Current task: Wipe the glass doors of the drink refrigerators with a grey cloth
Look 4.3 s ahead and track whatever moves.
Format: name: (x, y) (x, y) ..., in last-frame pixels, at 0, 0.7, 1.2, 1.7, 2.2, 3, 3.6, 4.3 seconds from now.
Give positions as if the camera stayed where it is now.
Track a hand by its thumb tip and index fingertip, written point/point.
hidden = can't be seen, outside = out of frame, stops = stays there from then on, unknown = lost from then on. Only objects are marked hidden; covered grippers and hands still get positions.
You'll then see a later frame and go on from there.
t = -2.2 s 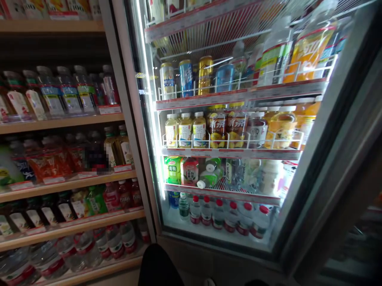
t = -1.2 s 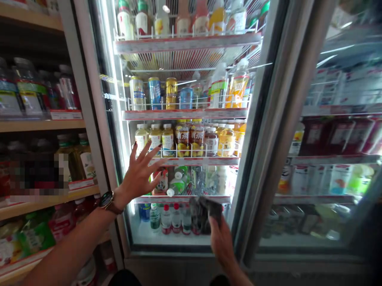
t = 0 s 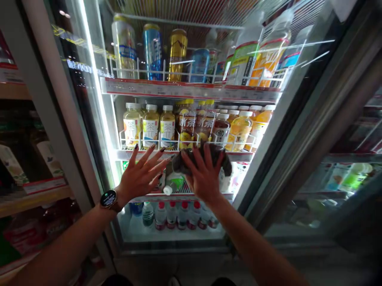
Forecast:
dark grey cloth: (201, 161) (231, 148) (226, 184) (208, 202) (200, 172) (170, 183) (159, 189) (164, 173)
left hand: (160, 174)/(171, 160) (164, 177)/(174, 163) (164, 177)/(175, 164) (164, 179)/(174, 165) (162, 179)/(173, 166) (175, 206)/(185, 194) (157, 198)/(172, 197) (168, 185)/(182, 184)
right hand: (184, 173)/(181, 154) (206, 160)/(213, 138) (209, 190)/(213, 174) (195, 204)/(194, 188) (181, 185)/(185, 165) (155, 196)/(149, 178) (179, 208)/(168, 198) (226, 165)/(223, 148)

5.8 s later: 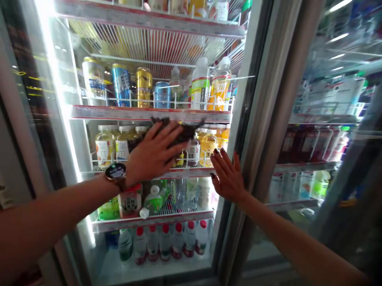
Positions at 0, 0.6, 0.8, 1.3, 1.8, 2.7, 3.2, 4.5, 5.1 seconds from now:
dark grey cloth: (165, 138) (115, 129) (131, 213) (95, 149) (79, 139) (131, 207) (147, 149) (194, 141) (153, 142)
left hand: (173, 163)/(187, 149) (134, 153)/(144, 136) (136, 225)/(149, 217) (112, 170)/(118, 153) (97, 164)/(102, 146) (140, 226)/(150, 215) (159, 173)/(168, 157) (198, 166)/(211, 149) (163, 165)/(175, 148)
right hand: (212, 173)/(212, 157) (194, 187)/(196, 169) (194, 187)/(197, 170) (195, 187)/(196, 171) (195, 187)/(196, 171) (195, 187)/(197, 170) (196, 187)/(198, 170) (215, 179)/(221, 163) (215, 179)/(218, 163)

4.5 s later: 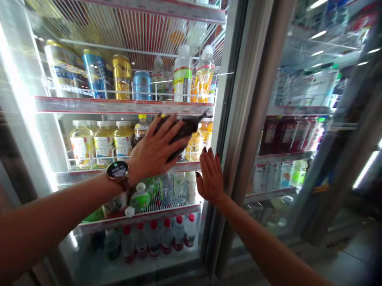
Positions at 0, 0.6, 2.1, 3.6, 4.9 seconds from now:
dark grey cloth: (173, 135) (129, 138) (93, 222) (122, 196) (144, 185)
left hand: (179, 161)/(191, 143) (142, 161)/(152, 143) (97, 235)/(109, 225) (121, 213)/(134, 203) (138, 198)/(148, 188)
right hand: (197, 173)/(201, 157) (197, 173)/(199, 157) (197, 176)/(199, 158) (167, 202)/(161, 187) (129, 218)/(115, 212)

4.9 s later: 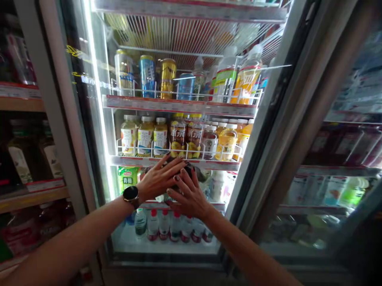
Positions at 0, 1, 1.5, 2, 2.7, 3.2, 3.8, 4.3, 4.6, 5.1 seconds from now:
dark grey cloth: (182, 175) (187, 200) (192, 161) (234, 141) (196, 168) (208, 152) (225, 147) (226, 164) (215, 190) (214, 154)
left hand: (175, 185)/(185, 178) (154, 172)/(161, 160) (154, 172)/(162, 160) (158, 187)/(169, 176) (158, 190)/(168, 179) (152, 197)/(164, 186) stops
right hand: (168, 199)/(160, 191) (182, 204)/(168, 201) (182, 178)/(170, 167) (216, 161)/(213, 145) (181, 187)/(177, 171) (191, 172)/(184, 157) (206, 166)/(203, 149) (216, 180)/(207, 168) (207, 202)/(198, 191) (198, 169)/(196, 152)

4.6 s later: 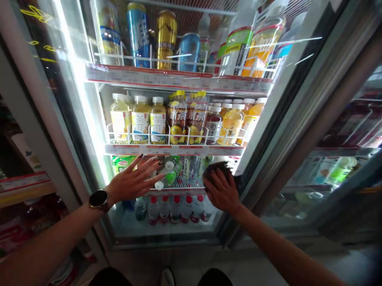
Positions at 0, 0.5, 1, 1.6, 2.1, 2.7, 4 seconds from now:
dark grey cloth: (218, 176) (222, 137) (203, 136) (203, 136) (186, 184) (193, 182) (215, 181)
right hand: (209, 188)/(201, 178) (201, 155)/(202, 136) (188, 159)/(180, 141) (184, 158)/(181, 137) (173, 194)/(167, 179) (175, 193)/(174, 177) (199, 189)/(202, 172)

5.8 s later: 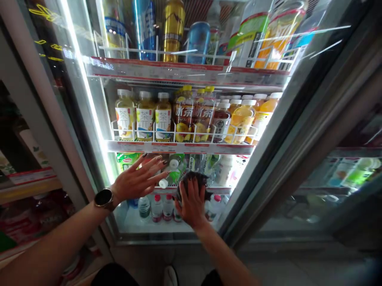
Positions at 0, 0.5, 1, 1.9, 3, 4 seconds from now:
dark grey cloth: (193, 187) (205, 156) (205, 150) (223, 149) (211, 208) (211, 210)
right hand: (176, 195)/(179, 179) (179, 169)/(191, 148) (182, 167)/(192, 144) (197, 161)/(213, 139) (198, 213)/(205, 201) (198, 215)/(203, 203)

